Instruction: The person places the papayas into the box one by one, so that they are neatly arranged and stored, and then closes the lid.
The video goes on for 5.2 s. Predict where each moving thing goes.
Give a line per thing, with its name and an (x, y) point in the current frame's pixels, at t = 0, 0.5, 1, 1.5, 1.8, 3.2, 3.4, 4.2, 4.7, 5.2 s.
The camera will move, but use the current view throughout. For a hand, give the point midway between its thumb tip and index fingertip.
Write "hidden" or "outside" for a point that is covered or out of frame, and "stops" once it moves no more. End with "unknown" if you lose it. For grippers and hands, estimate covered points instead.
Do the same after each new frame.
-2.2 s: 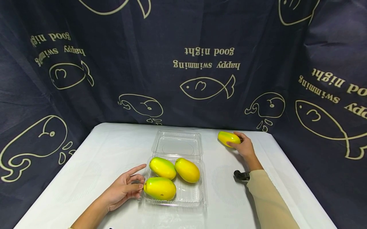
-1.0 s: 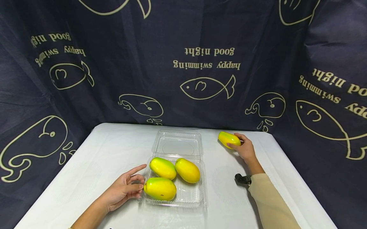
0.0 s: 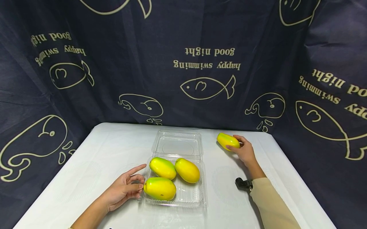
yellow-green papaya: (228, 142) (227, 143) (227, 144) (226, 146) (226, 147) (224, 151) (224, 151) (222, 154) (221, 156) (219, 158)
right hand: (231, 141) (230, 142) (230, 143) (229, 145) (229, 146) (228, 151) (227, 152) (226, 155) (224, 157) (223, 159)

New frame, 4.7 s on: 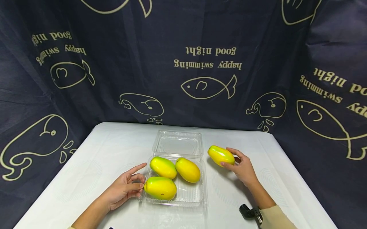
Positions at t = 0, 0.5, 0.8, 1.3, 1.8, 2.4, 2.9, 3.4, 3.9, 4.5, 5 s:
yellow-green papaya: (221, 156) (220, 158) (219, 159) (219, 161) (218, 162) (216, 164) (215, 166) (213, 168) (210, 169) (208, 171) (206, 172)
right hand: (225, 157) (224, 159) (223, 160) (222, 162) (222, 164) (220, 166) (219, 167) (217, 169) (215, 171) (213, 172) (210, 173)

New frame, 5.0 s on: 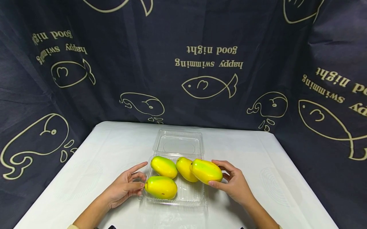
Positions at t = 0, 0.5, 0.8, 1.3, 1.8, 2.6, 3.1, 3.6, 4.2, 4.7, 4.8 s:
yellow-green papaya: (207, 172) (204, 174) (203, 175) (199, 177) (197, 178) (192, 180) (191, 180) (190, 181) stops
right hand: (211, 173) (209, 174) (207, 176) (204, 177) (202, 178) (197, 180) (195, 181) (193, 182) (192, 184) stops

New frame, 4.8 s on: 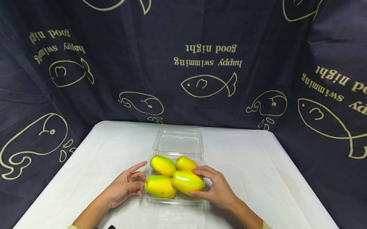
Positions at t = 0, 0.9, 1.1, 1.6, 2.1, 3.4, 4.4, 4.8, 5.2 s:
right hand: (190, 184) (190, 186) (190, 186) (190, 187) (190, 189) (190, 190) (192, 186) (194, 181) (195, 177)

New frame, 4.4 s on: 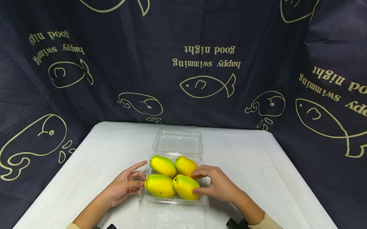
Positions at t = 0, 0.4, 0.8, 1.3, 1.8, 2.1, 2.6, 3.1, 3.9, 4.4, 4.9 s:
left hand: (145, 173) (145, 172) (145, 170) (144, 162) (146, 154) (147, 152) (149, 152) stops
right hand: (191, 186) (193, 181) (194, 177) (197, 170) (202, 160) (204, 156) (206, 153) (207, 153) (204, 156) stops

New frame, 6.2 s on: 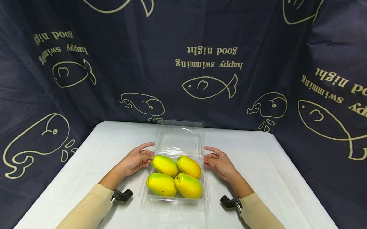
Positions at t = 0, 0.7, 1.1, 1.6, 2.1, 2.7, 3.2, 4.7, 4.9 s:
clear plastic box with hinged lid: (178, 163) (178, 160) (178, 159) (178, 158) (178, 158) (178, 161) (178, 165) (177, 172) (177, 173)

